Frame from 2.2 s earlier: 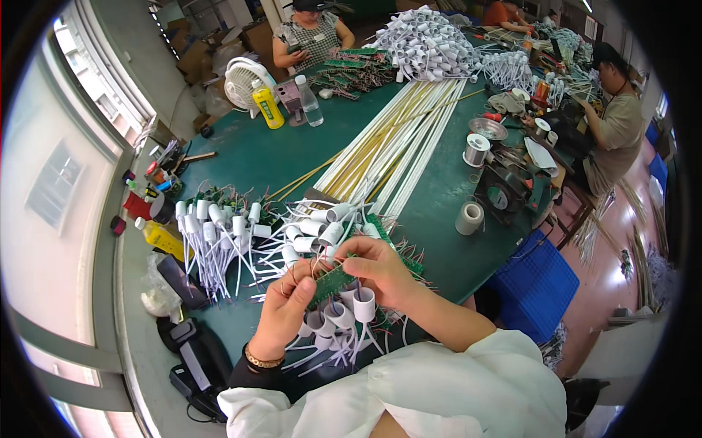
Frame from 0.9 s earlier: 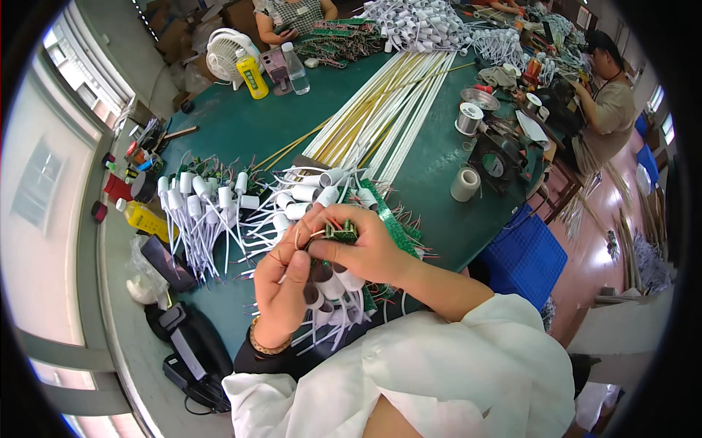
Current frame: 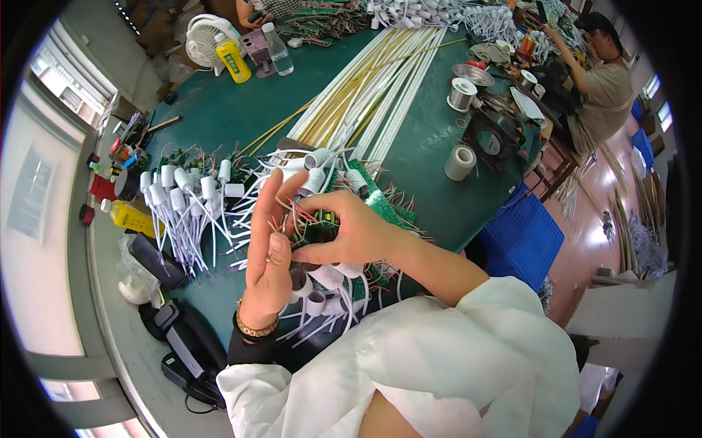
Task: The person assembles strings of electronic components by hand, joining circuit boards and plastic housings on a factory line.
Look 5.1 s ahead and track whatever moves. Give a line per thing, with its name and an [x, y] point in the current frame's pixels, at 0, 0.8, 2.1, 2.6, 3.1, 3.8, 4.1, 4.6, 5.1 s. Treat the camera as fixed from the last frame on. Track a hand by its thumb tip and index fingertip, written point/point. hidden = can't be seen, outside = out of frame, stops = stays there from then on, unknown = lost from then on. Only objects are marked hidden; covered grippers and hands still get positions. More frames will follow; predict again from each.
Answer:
green circuit board strip with white housings: [318, 235] [328, 256] [353, 219] [234, 180] [145, 173] [154, 168] [154, 168] hidden hidden
green circuit board strip with white housings: hidden hidden hidden [323, 233] [323, 233] [323, 233] [323, 233] [310, 236] [245, 258]
left hand: [286, 235]/[274, 177] [301, 235]/[291, 260] [358, 301]/[348, 249] [209, 233]/[218, 239] [141, 196]/[139, 204] [221, 233]/[215, 199] [315, 241]/[348, 207] [316, 207]/[333, 168] [205, 252]/[173, 217]
right hand: [299, 256]/[295, 228] [311, 256]/[315, 238] [376, 187]/[356, 112] [404, 186]/[398, 176] [387, 241]/[383, 234] [392, 242]/[389, 236] [386, 249]/[384, 243] [375, 286]/[370, 281] [357, 263]/[346, 239]

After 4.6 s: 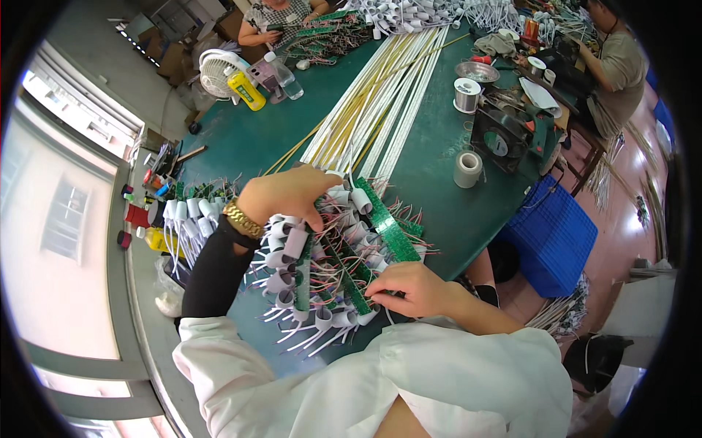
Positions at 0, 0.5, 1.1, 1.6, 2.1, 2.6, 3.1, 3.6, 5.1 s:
green circuit board strip with white housings: [303, 257] [230, 279] [251, 256] [305, 275] [298, 242] [283, 247] [297, 258] [289, 240] [251, 251]
left hand: [321, 228]/[336, 189] [212, 273]/[185, 248] [191, 275]/[187, 254] [246, 277]/[263, 255] [270, 253]/[281, 233] [266, 264]/[273, 244] [274, 272]/[281, 253] [274, 246]/[252, 225] [310, 324]/[265, 251]
right hand: [378, 300]/[373, 295] [356, 279]/[344, 257] [301, 247]/[282, 222] [364, 199]/[334, 218] [339, 197]/[324, 187] [323, 234]/[311, 214] [334, 240]/[321, 222] [366, 199]/[371, 189] [330, 314]/[320, 281]

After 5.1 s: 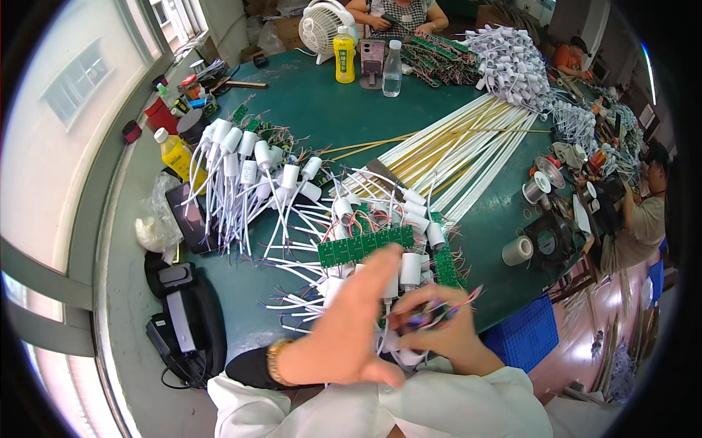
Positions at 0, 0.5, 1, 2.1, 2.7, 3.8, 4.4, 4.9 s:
green circuit board strip with white housings: [365, 247] [389, 246] [412, 279] [408, 264] [413, 279] [406, 263] [502, 277] [317, 147]
left hand: [410, 353]/[384, 255] [351, 232]/[345, 232] [383, 280]/[392, 256] [386, 269]/[385, 245] [392, 272]/[393, 253] [378, 253]/[376, 228] [435, 356]/[434, 259] [251, 152]/[254, 159]
right hand: [403, 341]/[403, 304] [425, 233]/[420, 217] [440, 270]/[435, 252] [430, 254]/[429, 213] [407, 276]/[418, 255] [395, 260]/[399, 244] [521, 262]/[514, 170] [476, 187]/[445, 174]

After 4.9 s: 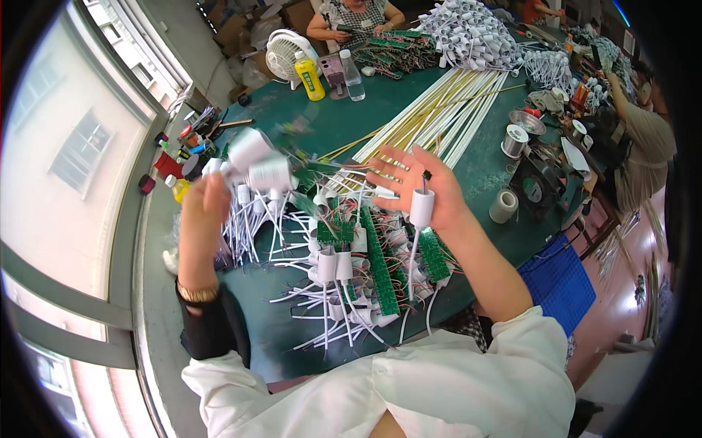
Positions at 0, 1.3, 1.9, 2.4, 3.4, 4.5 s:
green circuit board strip with white housings: [267, 162] [258, 186] hidden hidden hidden hidden
short circuit board piece with white housings: [335, 239] [335, 239] [335, 239] [348, 236] [357, 254] [342, 242]
single white housing with small board: [422, 205] [251, 159] hidden hidden hidden hidden
left hand: [222, 179]/[231, 184] [284, 218]/[273, 199] [274, 202]/[235, 185] [343, 226]/[338, 229] [348, 233]/[351, 207] [335, 220]/[329, 189]
right hand: [410, 154]/[382, 152] [243, 142]/[251, 138] [354, 175]/[352, 177] [378, 241]/[376, 233] [351, 254]/[347, 234] [341, 235]/[338, 221]

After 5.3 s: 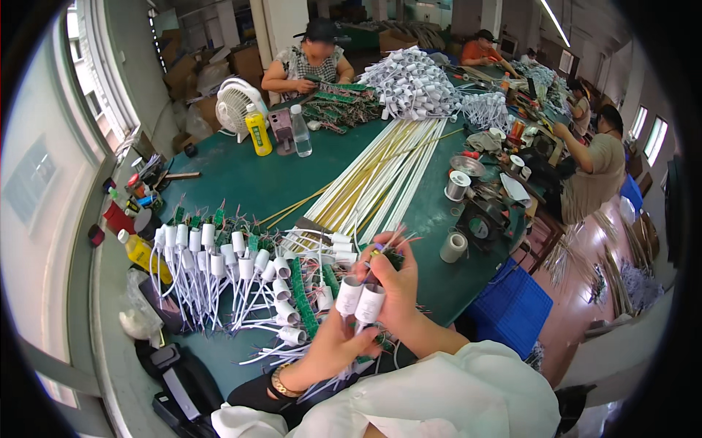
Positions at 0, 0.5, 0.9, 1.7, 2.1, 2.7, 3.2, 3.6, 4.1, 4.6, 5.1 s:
green circuit board strip with white housings: [303, 298] [303, 298] [303, 298] [314, 337] [370, 360] [379, 347] [341, 296] [333, 293] [332, 295] [342, 297] [353, 274]
short circuit board piece with white housings: [371, 279] [193, 197] [199, 222] hidden hidden hidden hidden hidden hidden hidden hidden
left hand: [368, 323]/[355, 287] [194, 233]/[169, 214] [216, 241]/[197, 224] [293, 333]/[279, 303] [300, 396]/[238, 355] [319, 361]/[324, 347] [307, 306]/[311, 295] [317, 314]/[311, 285] [313, 320]/[310, 297] [321, 317]/[318, 291] [282, 297]/[258, 269]
right hand: [366, 263]/[372, 242] [371, 304]/[360, 289] [369, 359]/[360, 357] [381, 361]/[366, 327] [428, 370]/[397, 314] [426, 337]/[392, 331] [379, 263]/[364, 257] [367, 260]/[366, 265] [361, 264]/[359, 262] [367, 278]/[365, 274] [384, 266]/[378, 260]

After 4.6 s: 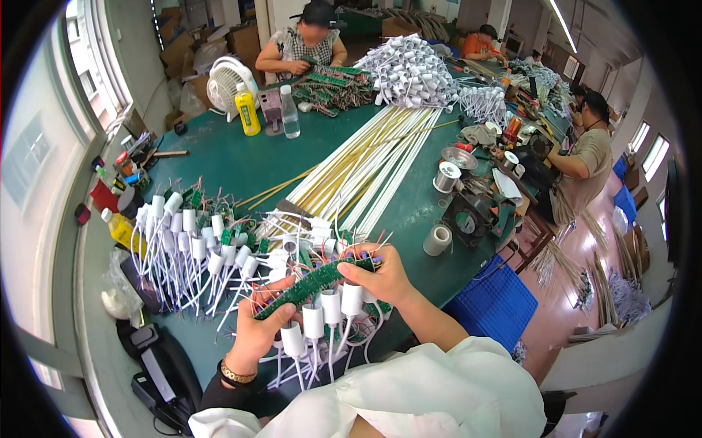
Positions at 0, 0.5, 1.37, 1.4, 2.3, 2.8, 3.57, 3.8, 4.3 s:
green circuit board strip with white housings: [313, 287] [323, 263] [321, 298] [321, 300] [329, 303] [325, 310] [391, 283] [265, 242] [152, 202]
left hand: [292, 306]/[290, 279] [256, 284]/[232, 254] [301, 282]/[301, 263] [302, 285]/[304, 264] [310, 277]/[319, 251] [311, 276]/[320, 253] [383, 343]/[371, 335] [226, 261]/[229, 257] [139, 216]/[140, 221]
right hand: [339, 269]/[339, 265] [357, 257]/[352, 250] [306, 291]/[307, 277] [308, 291]/[308, 277] [315, 299]/[312, 281] [312, 296]/[311, 279] [394, 265]/[393, 238] [357, 261]/[335, 246] [334, 304]/[331, 299]

